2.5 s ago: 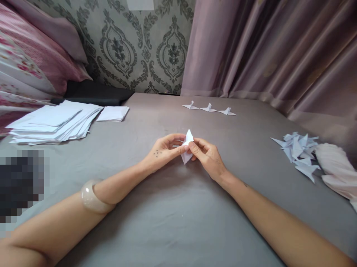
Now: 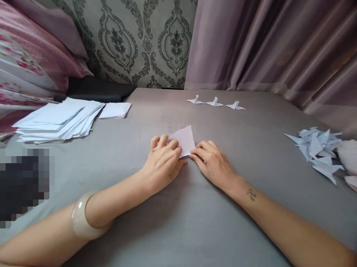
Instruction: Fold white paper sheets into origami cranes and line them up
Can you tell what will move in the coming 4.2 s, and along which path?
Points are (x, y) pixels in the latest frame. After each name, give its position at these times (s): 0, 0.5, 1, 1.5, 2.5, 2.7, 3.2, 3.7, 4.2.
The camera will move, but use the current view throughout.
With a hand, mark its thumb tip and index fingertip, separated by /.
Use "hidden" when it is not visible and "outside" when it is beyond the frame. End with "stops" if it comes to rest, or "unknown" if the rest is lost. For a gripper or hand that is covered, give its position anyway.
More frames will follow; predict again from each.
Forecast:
left hand: (186, 160)/(179, 160) (176, 153)/(182, 156) (182, 150)/(179, 154) (182, 150)/(180, 152) (184, 149)/(180, 149) (184, 149)/(180, 149) (181, 152)/(179, 150) (173, 149)/(178, 150) (179, 150)/(179, 151)
right hand: (192, 155)/(191, 156) (194, 153)/(192, 156) (196, 153)/(195, 156) (196, 152)/(196, 156) (199, 148)/(198, 148) (195, 148)/(191, 149) (196, 156)/(185, 155) (196, 159)/(184, 156) (198, 159)/(183, 156)

